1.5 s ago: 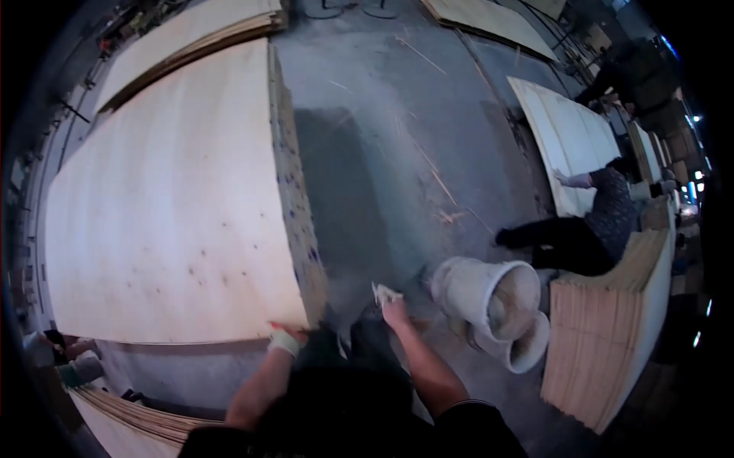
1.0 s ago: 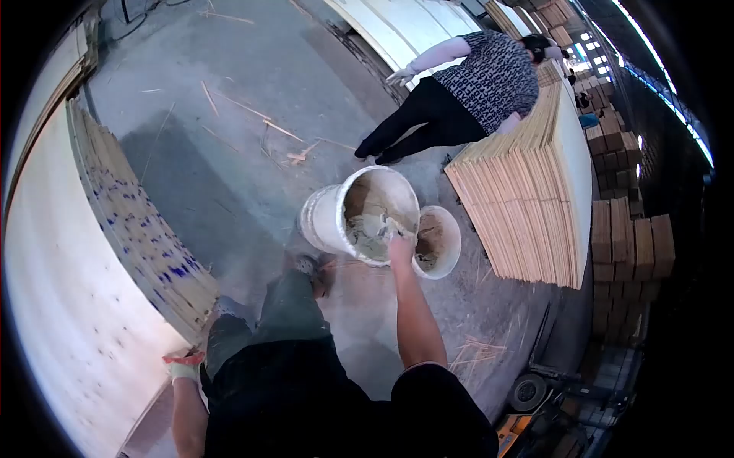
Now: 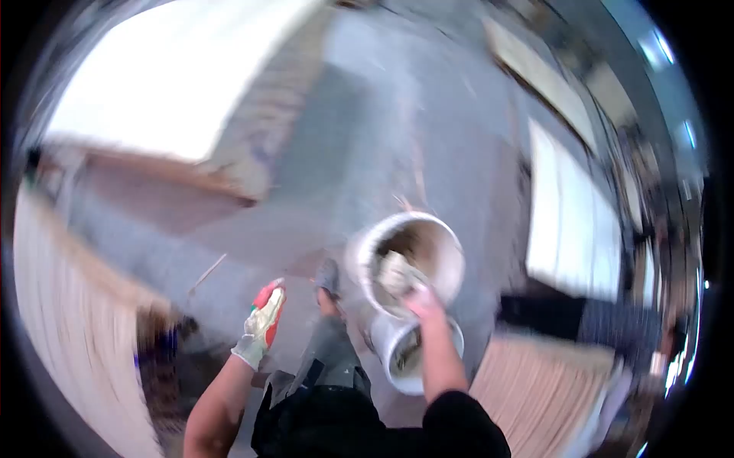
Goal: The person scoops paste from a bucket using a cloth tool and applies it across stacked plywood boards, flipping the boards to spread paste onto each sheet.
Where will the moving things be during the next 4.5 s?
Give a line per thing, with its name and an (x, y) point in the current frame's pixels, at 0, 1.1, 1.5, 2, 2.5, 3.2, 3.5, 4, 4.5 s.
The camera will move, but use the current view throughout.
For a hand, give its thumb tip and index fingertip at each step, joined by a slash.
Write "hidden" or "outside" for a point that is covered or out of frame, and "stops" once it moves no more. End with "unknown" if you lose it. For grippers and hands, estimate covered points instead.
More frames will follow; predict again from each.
left hand: (281, 295)/(282, 284) outside outside unknown

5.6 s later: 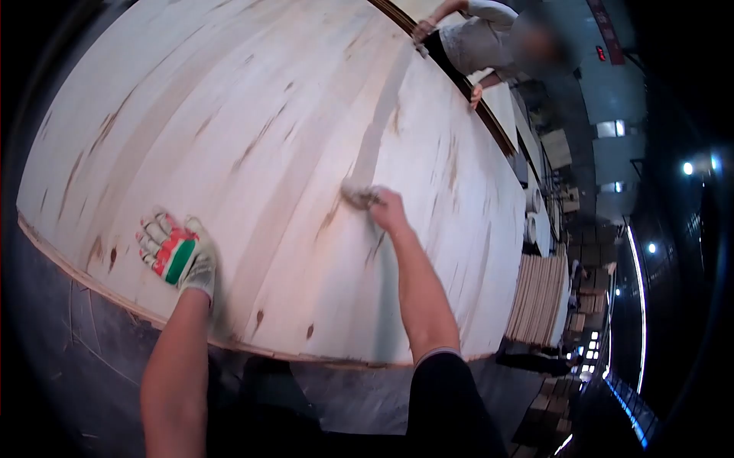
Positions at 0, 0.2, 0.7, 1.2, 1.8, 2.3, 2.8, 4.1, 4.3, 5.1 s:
paste-covered scraper tool: (361, 196) (316, 305) (310, 340) (112, 304) outside (75, 92) (49, 146) hidden outside outside
left hand: (186, 221)/(155, 209) (185, 232)/(152, 213) (120, 253)/(103, 220) (39, 163)/(38, 145) (49, 99)/(48, 99) (48, 109)/(49, 106) unknown
right hand: (372, 203)/(365, 193) (334, 315)/(332, 307) (315, 342)/(317, 333) (112, 303)/(116, 292) outside (74, 98)/(76, 93) (48, 144)/(54, 142) unknown

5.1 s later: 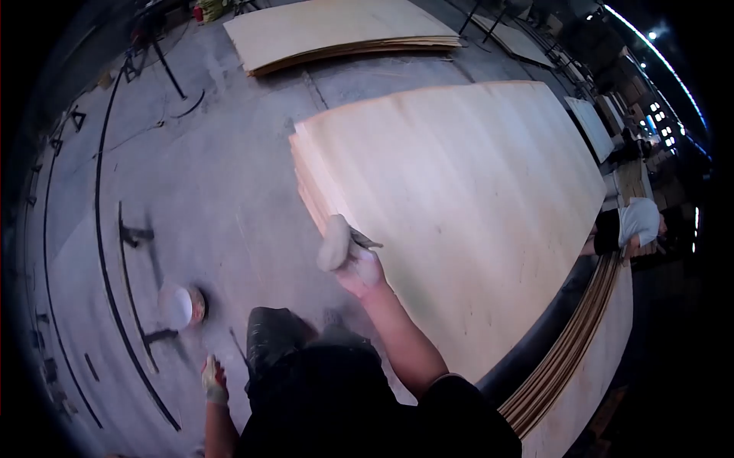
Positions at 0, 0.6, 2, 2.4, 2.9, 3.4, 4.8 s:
paste-covered scraper tool: (343, 242) (307, 128) (414, 163) (479, 212) (480, 205) (453, 158) (507, 127)
left hand: (208, 358)/(211, 357) (185, 133)/(184, 137) (477, 168)/(478, 169) (488, 181)/(490, 175) (490, 178)/(494, 171) (490, 144)/(493, 146) (526, 125)/(526, 125)
right hand: (348, 241)/(339, 228) (314, 126)/(310, 120) (411, 162)/(412, 165) (477, 212)/(479, 213) (477, 205)/(479, 206) (453, 158)/(453, 160) (508, 126)/(508, 129)

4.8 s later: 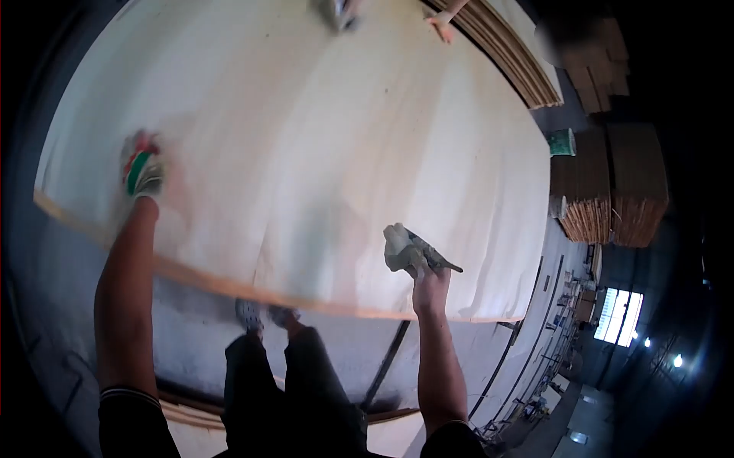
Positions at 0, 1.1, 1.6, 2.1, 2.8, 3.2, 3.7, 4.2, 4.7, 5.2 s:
paste-covered scraper tool: (413, 251) (222, 244) (216, 273) (46, 246) hidden hidden hidden hidden (34, 181) hidden
left hand: (158, 142)/(146, 143) (125, 122)/(106, 116) (78, 193)/(70, 164) unknown
right hand: (416, 252)/(412, 238) (240, 254)/(234, 232) (221, 278)/(218, 259) (45, 250)/(47, 237) unknown

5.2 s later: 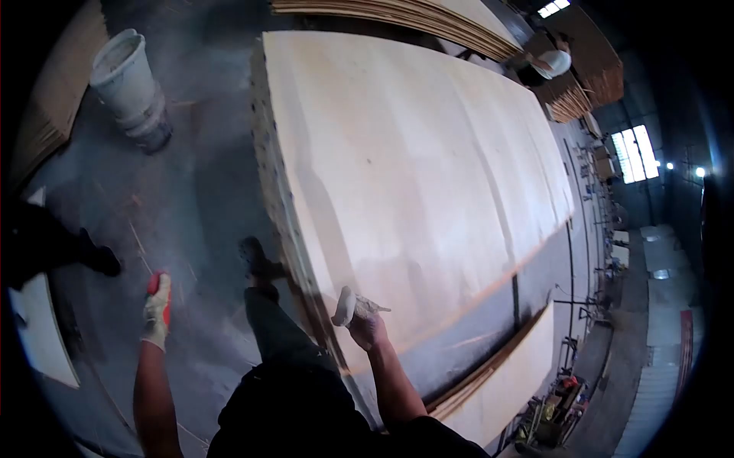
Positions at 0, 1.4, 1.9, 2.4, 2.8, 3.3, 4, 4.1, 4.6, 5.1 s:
paste-covered scraper tool: (354, 307) (275, 7) (286, 24) (295, 22) (296, 25) (287, 24) (254, 41) (254, 41) (283, 77) (261, 40)
plywood sheet with brown streaks: (476, 11) (476, 11) outside outside outside outside (343, 25) (347, 25) (318, 8) (329, 19)
left hand: (163, 279)/(164, 281) outside (275, 8)/(277, 14) outside outside outside (303, 21)/(294, 28) (304, 24)/(296, 31) (288, 3)/(291, 10) (294, 21)/(288, 26)
right hand: (354, 303)/(344, 292) (276, 4)/(275, 5) (289, 21)/(284, 25) (297, 19)/(298, 25) (297, 23)/(294, 27) (289, 20)/(288, 24) (258, 39)/(257, 41) (255, 40)/(254, 44) (281, 75)/(280, 80) (260, 37)/(264, 40)

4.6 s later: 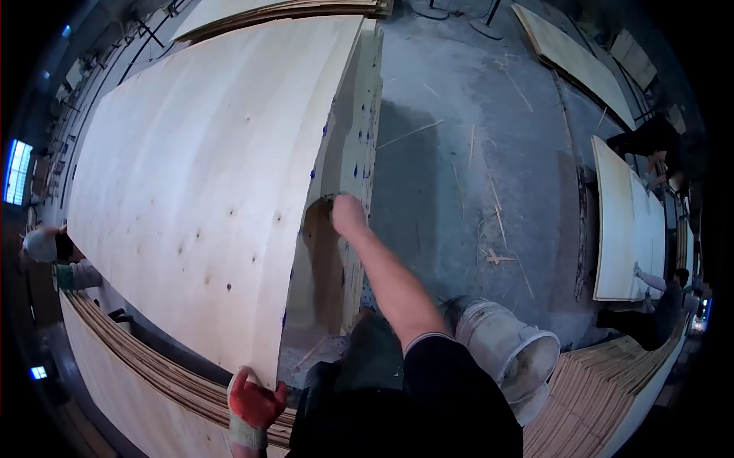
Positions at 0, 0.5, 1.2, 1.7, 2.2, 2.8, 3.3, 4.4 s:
paste-covered scraper tool: (328, 206) (352, 321) (343, 232) (333, 277) (510, 400) (503, 361) hidden hidden
plywood sheet with brown streaks: (201, 183) (196, 206) (231, 183) (223, 190) (268, 198) hidden hidden hidden
left hand: (279, 386)/(276, 368) (273, 353)/(289, 347) (301, 364)/(307, 356) (290, 366)/(306, 358) (319, 333)/(316, 334) (507, 387)/(509, 382) unknown
right hand: (331, 210)/(334, 207) (353, 331)/(347, 316) (351, 240)/(349, 234) (340, 286)/(335, 274) (508, 403)/(511, 396) (508, 367)/(506, 365) unknown

